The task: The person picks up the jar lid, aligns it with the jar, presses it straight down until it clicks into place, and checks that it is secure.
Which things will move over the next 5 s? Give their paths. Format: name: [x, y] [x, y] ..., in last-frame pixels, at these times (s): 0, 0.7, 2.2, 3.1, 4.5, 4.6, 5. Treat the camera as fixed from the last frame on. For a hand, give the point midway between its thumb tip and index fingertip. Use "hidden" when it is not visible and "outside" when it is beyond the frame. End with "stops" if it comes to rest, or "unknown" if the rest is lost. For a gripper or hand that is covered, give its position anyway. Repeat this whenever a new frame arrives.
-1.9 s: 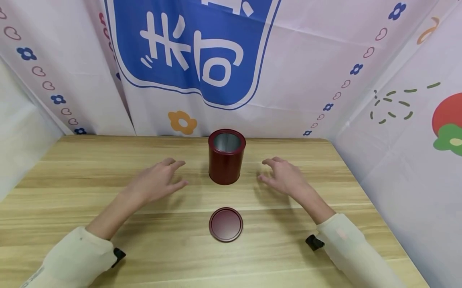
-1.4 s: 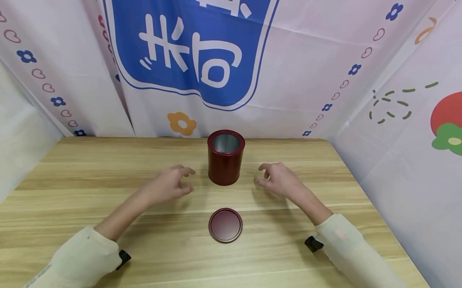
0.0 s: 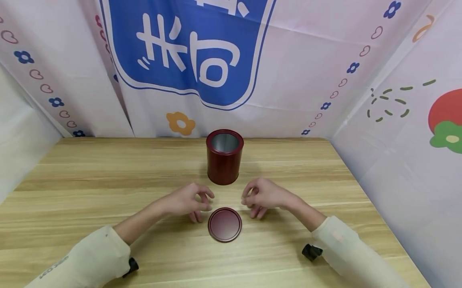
round dark red metal lid: [225, 225] [225, 225] [226, 221] [227, 209] [228, 190] [228, 189] [229, 183]
left hand: [207, 203] [210, 203] [206, 204] [208, 200] [211, 181] [211, 180] [210, 174]
right hand: [237, 201] [232, 206] [232, 204] [231, 199] [233, 181] [233, 180] [234, 174]

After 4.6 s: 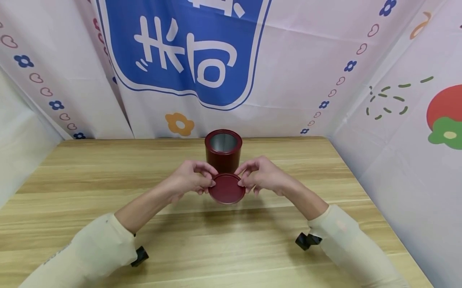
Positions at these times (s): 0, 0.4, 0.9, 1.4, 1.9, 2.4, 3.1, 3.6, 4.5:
round dark red metal lid: [227, 189] [227, 183] [227, 176] [227, 166] [226, 157] [224, 146] [224, 139] [224, 138] [223, 142]
left hand: [209, 180] [209, 174] [209, 168] [208, 158] [208, 148] [208, 139] [207, 132] [207, 132] [207, 136]
right hand: [232, 180] [233, 174] [233, 167] [233, 158] [232, 149] [230, 139] [228, 133] [228, 131] [228, 136]

